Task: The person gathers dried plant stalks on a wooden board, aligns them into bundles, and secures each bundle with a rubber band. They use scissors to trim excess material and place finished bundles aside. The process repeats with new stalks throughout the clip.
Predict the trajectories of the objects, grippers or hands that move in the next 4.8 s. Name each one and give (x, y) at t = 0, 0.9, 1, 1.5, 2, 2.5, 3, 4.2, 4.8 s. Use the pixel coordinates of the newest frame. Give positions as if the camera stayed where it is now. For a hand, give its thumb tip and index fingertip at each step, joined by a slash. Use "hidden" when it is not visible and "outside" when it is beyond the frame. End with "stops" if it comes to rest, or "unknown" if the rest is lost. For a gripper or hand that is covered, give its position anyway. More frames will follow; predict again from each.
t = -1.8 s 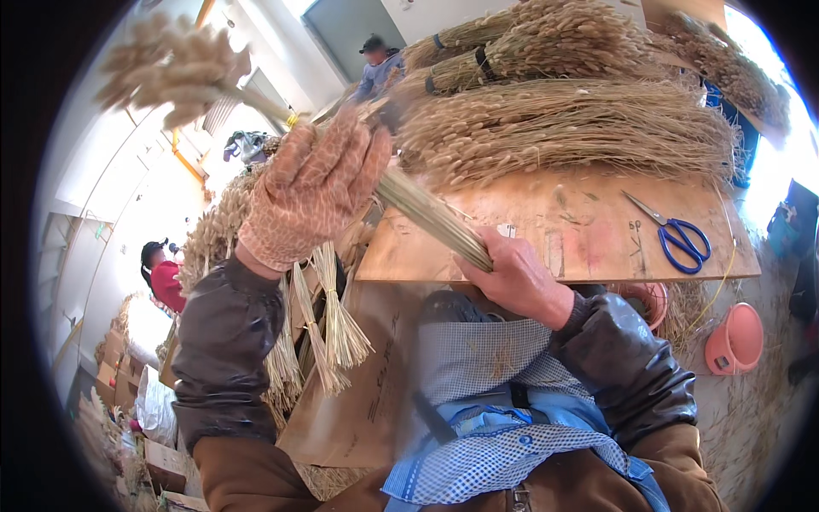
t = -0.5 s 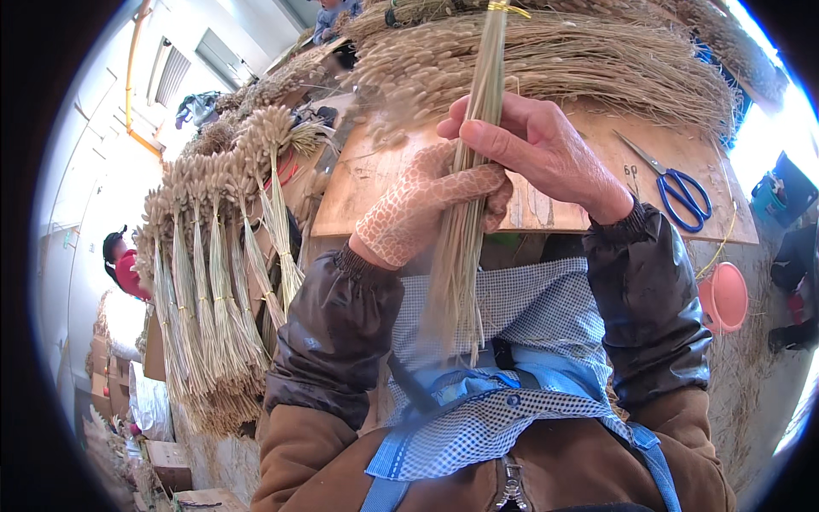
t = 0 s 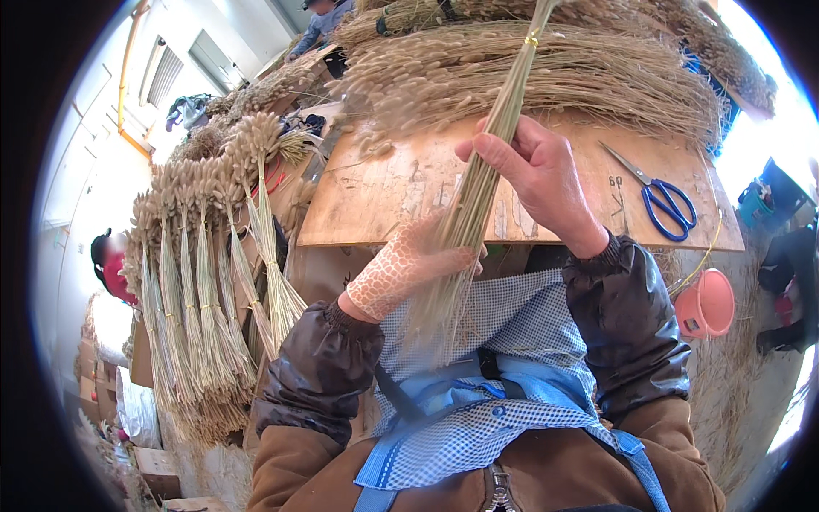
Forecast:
bundle of dried bunny-tail grass: (502, 122) (507, 150) (509, 151) (514, 159) (522, 155) (558, 150) (561, 166) (560, 156) (547, 152)
left hand: (478, 254)/(482, 233) (464, 274)/(481, 245) (460, 275)/(481, 246) (473, 273)/(471, 232) (462, 241)/(451, 210) (510, 253)/(503, 234) (516, 280)/(513, 275) (537, 259)/(522, 270) (506, 244)/(509, 268)
right hand: (481, 140)/(474, 138) (493, 204)/(480, 155) (491, 204)/(480, 159) (484, 201)/(485, 176) (489, 194)/(493, 167) (523, 146)/(509, 167) (546, 138)/(534, 158) (537, 142)/(527, 163) (514, 153)/(505, 173)

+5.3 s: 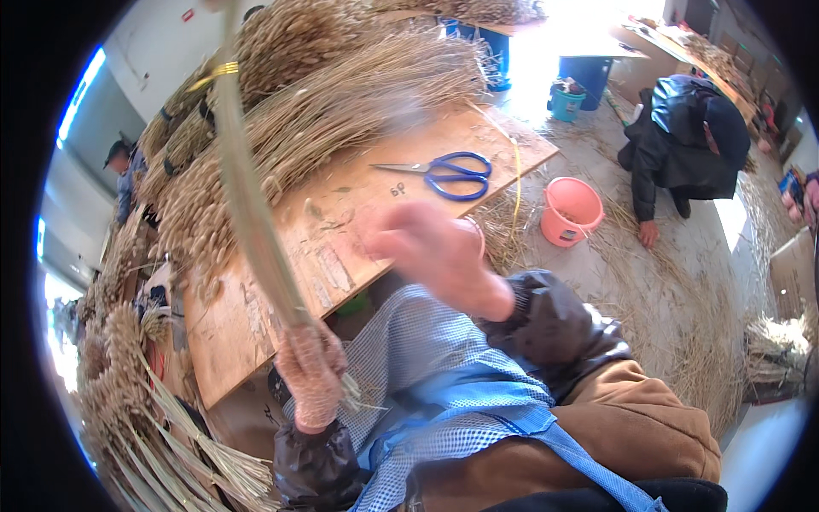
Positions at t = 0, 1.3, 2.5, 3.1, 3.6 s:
bundle of dried bunny-tail grass: (248, 205) (226, 175) (280, 176) (263, 186) (247, 161)
gold twist-tie strip: (517, 160) (371, 128) (388, 188) (352, 201) hidden
left hand: (299, 322)/(322, 324) (262, 247)/(287, 249) (321, 256)/(304, 241) (290, 248)/(291, 244) (299, 237)/(290, 232)
right hand: (379, 249)/(387, 234) (401, 135)/(408, 135) (401, 195)/(428, 191) (365, 211)/(372, 199) (251, 242)/(265, 237)

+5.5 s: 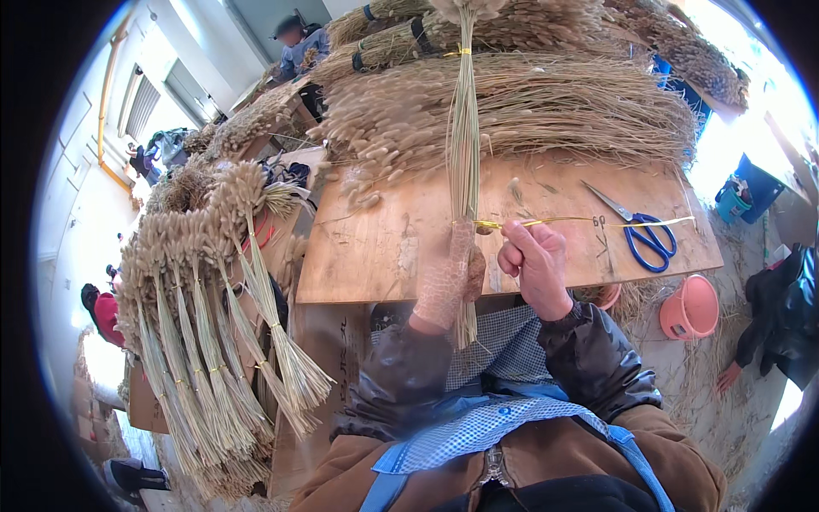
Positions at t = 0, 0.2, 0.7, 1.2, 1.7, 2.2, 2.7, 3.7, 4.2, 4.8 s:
bundle of dried bunny-tail grass: (463, 147) (466, 149) (471, 150) (453, 165) (462, 161) (461, 146) (491, 141) (525, 171) (433, 146) (421, 144)
blue-handled scissors: (632, 221) (632, 221) (632, 221) (632, 221) (632, 221) (632, 221) (632, 221) (632, 221) (631, 221) (640, 243)
gold twist-tie strip: (563, 220) (567, 225) (574, 236) (551, 214) (552, 236) (557, 243) (609, 246) (547, 231) (513, 223) (534, 216)
left hand: (463, 223)/(482, 238) (465, 222)/(476, 246) (471, 228)/(475, 243) (460, 226)/(471, 240) (471, 236)/(471, 234) (463, 227)/(470, 239) (495, 242)/(486, 230) (495, 257)/(493, 254) (443, 220)/(460, 244) (431, 216)/(445, 233)
right hand: (512, 223)/(503, 237) (516, 231)/(512, 244) (512, 242)/(513, 249) (484, 237)/(492, 231) (478, 250)/(479, 233) (482, 247)/(474, 231) (515, 254)/(496, 237) (512, 251)/(521, 269) (657, 255)/(657, 247) (649, 274)/(654, 273)

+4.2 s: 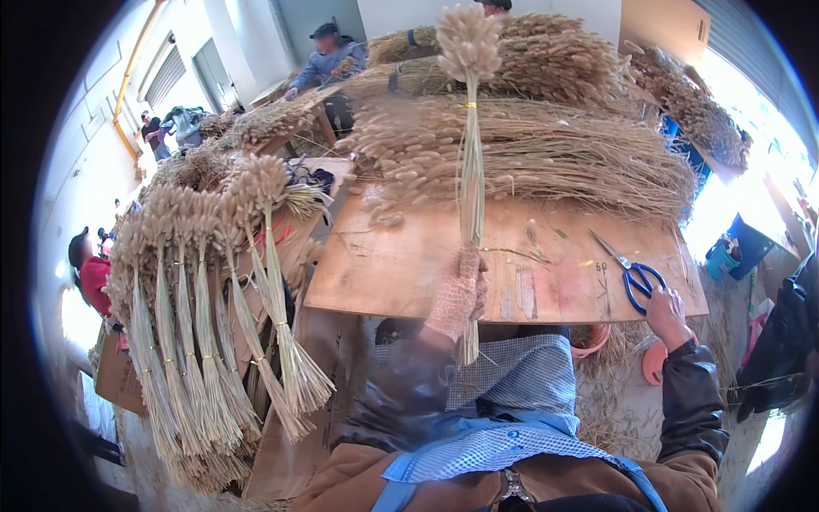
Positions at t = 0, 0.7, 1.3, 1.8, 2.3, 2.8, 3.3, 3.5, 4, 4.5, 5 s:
bundle of dried bunny-tail grass: (472, 179) (460, 175) (441, 186) (440, 186) (442, 185) (439, 177) (517, 197) (522, 203) (523, 205) (539, 213) (504, 198)
blue-handled scissors: (630, 269) (637, 290) (522, 345) (474, 323) (480, 319) (531, 290) (537, 294) stops
gold twist-tie strip: (537, 257) (555, 253) (554, 260) (559, 260) (563, 259) (561, 287) (558, 314) stops
left hand: (471, 247)/(482, 271) (459, 242)/(468, 260) (449, 245)/(461, 271) (445, 251)/(456, 267) (446, 250)/(460, 266) (436, 258)/(449, 272) (481, 286)/(476, 284) (483, 293)/(477, 290) (488, 289)/(488, 304) (496, 297)/(487, 300) (482, 277)/(484, 297)
right hand: (649, 301)/(650, 294) (641, 317)/(645, 317) (523, 402)/(507, 382) (470, 377)/(460, 361) (466, 366)/(462, 357) (555, 312)/(548, 300) (563, 168)/(557, 181) (556, 169)/(549, 188) (544, 233)/(543, 247) (529, 277)/(534, 295) (555, 402)/(571, 405)

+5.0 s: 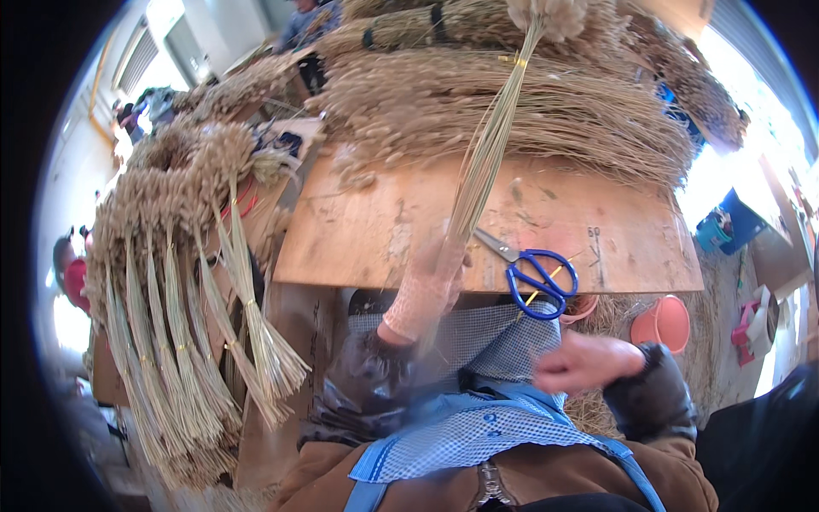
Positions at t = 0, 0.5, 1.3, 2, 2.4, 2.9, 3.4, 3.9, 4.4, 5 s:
bundle of dried bunny-tail grass: (486, 154) (518, 153) (536, 167) (599, 215) (512, 169) (534, 183) (571, 190) (610, 248) (513, 164) (524, 176)
left hand: (461, 244)/(464, 266) (469, 238)/(490, 266) (485, 259)/(493, 268) (514, 280)/(512, 257) (478, 259)/(489, 257) (488, 262)/(496, 272) (513, 266)/(516, 264) (527, 284)/(534, 246) (473, 246)/(489, 262) (486, 253)/(494, 266)
right hand: (544, 383)/(561, 386) (541, 294)/(546, 281) (493, 270)/(504, 272) (540, 263)/(551, 278) (527, 268)/(525, 269) (507, 287)/(507, 276) (528, 267)/(535, 270) (552, 262)/(561, 283) (558, 265)/(553, 259) (510, 274)/(507, 261)

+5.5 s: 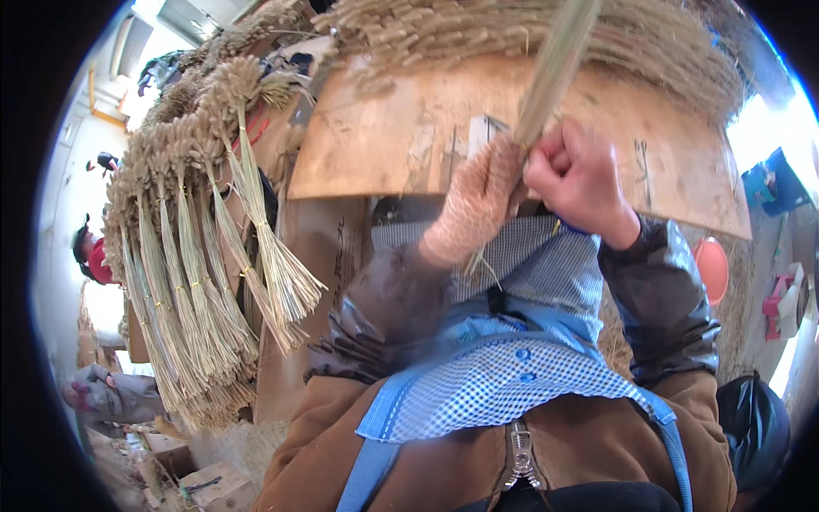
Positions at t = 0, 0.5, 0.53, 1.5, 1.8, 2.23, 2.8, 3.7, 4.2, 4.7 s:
bundle of dried bunny-tail grass: (553, 70) (515, 73) (517, 72) (367, 43) (365, 45) (378, 19) (352, 0) (533, 51) (553, 62) (620, 62)
left hand: (509, 146)/(527, 156) (500, 122)/(516, 144) (501, 121)/(516, 143) (393, 95)/(419, 111) (412, 93)/(424, 89) (433, 98)/(445, 104) (414, 88)/(409, 77) (495, 136)/(505, 145) (505, 149)/(510, 159) (538, 178)/(535, 147)
right hand: (532, 155)/(545, 159) (526, 122)/(535, 139) (527, 122)/(537, 139) (480, 252)/(483, 246) (485, 240)/(483, 256) (494, 200)/(498, 230) (562, 258)/(574, 266) (547, 157)/(552, 136) (528, 168)/(527, 153) (555, 178)/(556, 172)

